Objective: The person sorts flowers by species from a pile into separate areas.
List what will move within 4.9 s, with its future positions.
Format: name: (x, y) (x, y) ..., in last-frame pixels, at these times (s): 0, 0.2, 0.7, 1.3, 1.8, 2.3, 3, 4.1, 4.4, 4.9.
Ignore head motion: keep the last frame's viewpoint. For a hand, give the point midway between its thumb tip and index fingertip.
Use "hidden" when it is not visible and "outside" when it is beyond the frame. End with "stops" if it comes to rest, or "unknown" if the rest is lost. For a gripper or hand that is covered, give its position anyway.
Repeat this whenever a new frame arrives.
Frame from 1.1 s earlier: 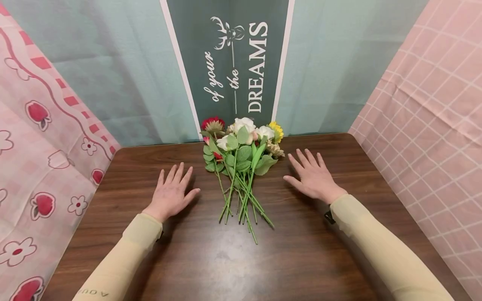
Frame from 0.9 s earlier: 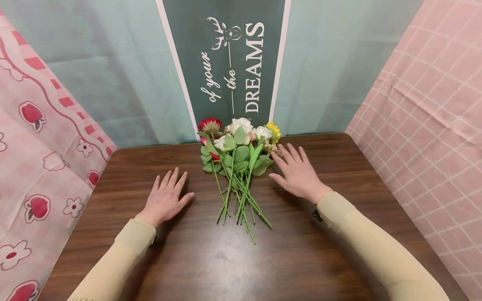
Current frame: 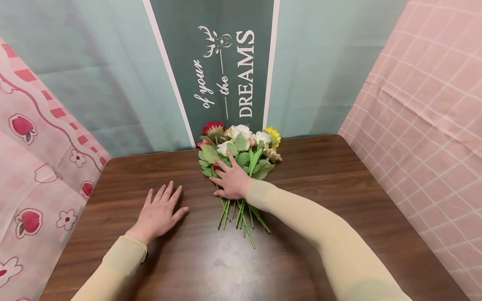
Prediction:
bunch of mixed artificial flowers: (240, 168) (249, 169) (298, 165) (327, 158) stops
white rose: (235, 159) (245, 161) (294, 159) (327, 154) (327, 157) (326, 159) (312, 144) (241, 158) (238, 160) (161, 174)
dark red sunflower: (222, 152) (230, 152) (281, 146) (311, 141) (308, 146) stops
white rose: (232, 173) (242, 174) (293, 169) (325, 163) stops
red rose: hidden hidden (281, 173) (314, 168) stops
left hand: (186, 200) (197, 200) (242, 199) unknown
right hand: (215, 188) (226, 187) (274, 181) (310, 173) (333, 151) (336, 166) (316, 149) (243, 163) (240, 164) (228, 173)

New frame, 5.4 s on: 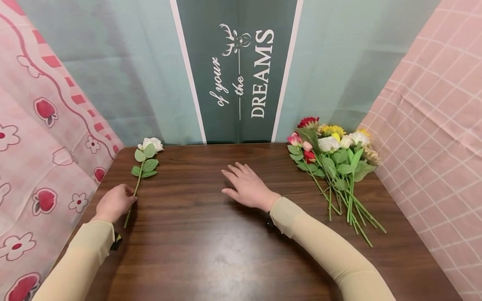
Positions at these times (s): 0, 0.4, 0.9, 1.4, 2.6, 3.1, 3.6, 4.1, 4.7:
dark red sunflower: (320, 153) (320, 153) (320, 153) (320, 153) (326, 153) (331, 137) (290, 151) (266, 158) (255, 166)
left hand: (134, 198) (145, 188) (230, 190) (293, 211) unknown
right hand: (226, 181) (242, 178) (295, 168) (336, 167) (340, 164) (332, 144) (293, 161) (269, 169) (258, 171)

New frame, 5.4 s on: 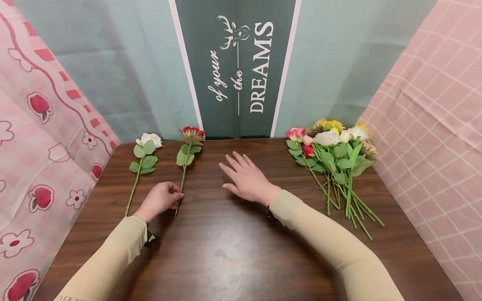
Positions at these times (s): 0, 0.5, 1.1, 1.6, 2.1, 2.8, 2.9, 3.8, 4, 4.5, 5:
white rose: (337, 169) (337, 169) (337, 169) (337, 169) (336, 169) (335, 168) (336, 168) (326, 168) (319, 172) (308, 167) (283, 157)
left hand: (184, 197) (186, 195) (218, 183) (277, 203) (300, 218) (300, 221) unknown

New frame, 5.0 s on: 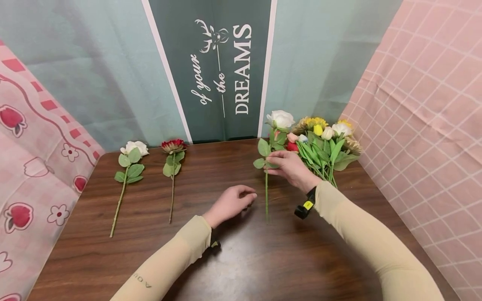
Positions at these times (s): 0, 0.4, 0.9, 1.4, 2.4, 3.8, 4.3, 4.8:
white rose: (269, 157) (246, 157) (240, 160) (209, 160) (109, 179) stops
left hand: (261, 196) (249, 188) (244, 190) (206, 188) (106, 203) (279, 207) (291, 215) (292, 216)
right hand: (273, 158) (251, 154) (245, 159) (235, 165) (205, 189) (324, 165) (320, 166) (318, 157)

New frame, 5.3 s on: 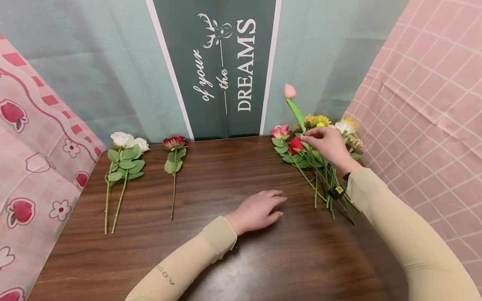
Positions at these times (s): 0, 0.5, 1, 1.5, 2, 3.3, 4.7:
pink tulip: (307, 137) (267, 158) (250, 165) (230, 170) stops
left hand: (290, 207) (271, 193) (257, 195) (236, 193) (238, 193) (305, 221) (287, 210)
right hand: (309, 137) (272, 160) (254, 165) (250, 168) (259, 171) (322, 168) (309, 158)

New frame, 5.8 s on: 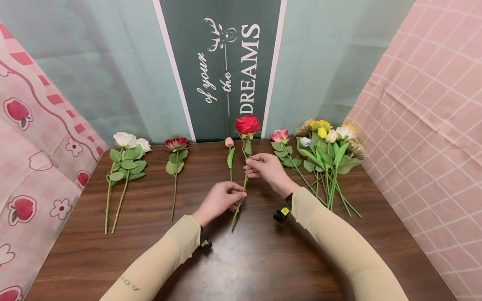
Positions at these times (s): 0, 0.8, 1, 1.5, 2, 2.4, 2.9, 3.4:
red rose: (247, 169) (129, 170) (122, 176) (122, 180) (127, 180) (126, 180) (130, 177) (130, 177)
left hand: (250, 196) (131, 188) (119, 190) (119, 194) (120, 195) (121, 198) (159, 174) (256, 200)
right hand: (251, 161) (200, 182) (187, 188) (186, 197) (196, 194) unknown

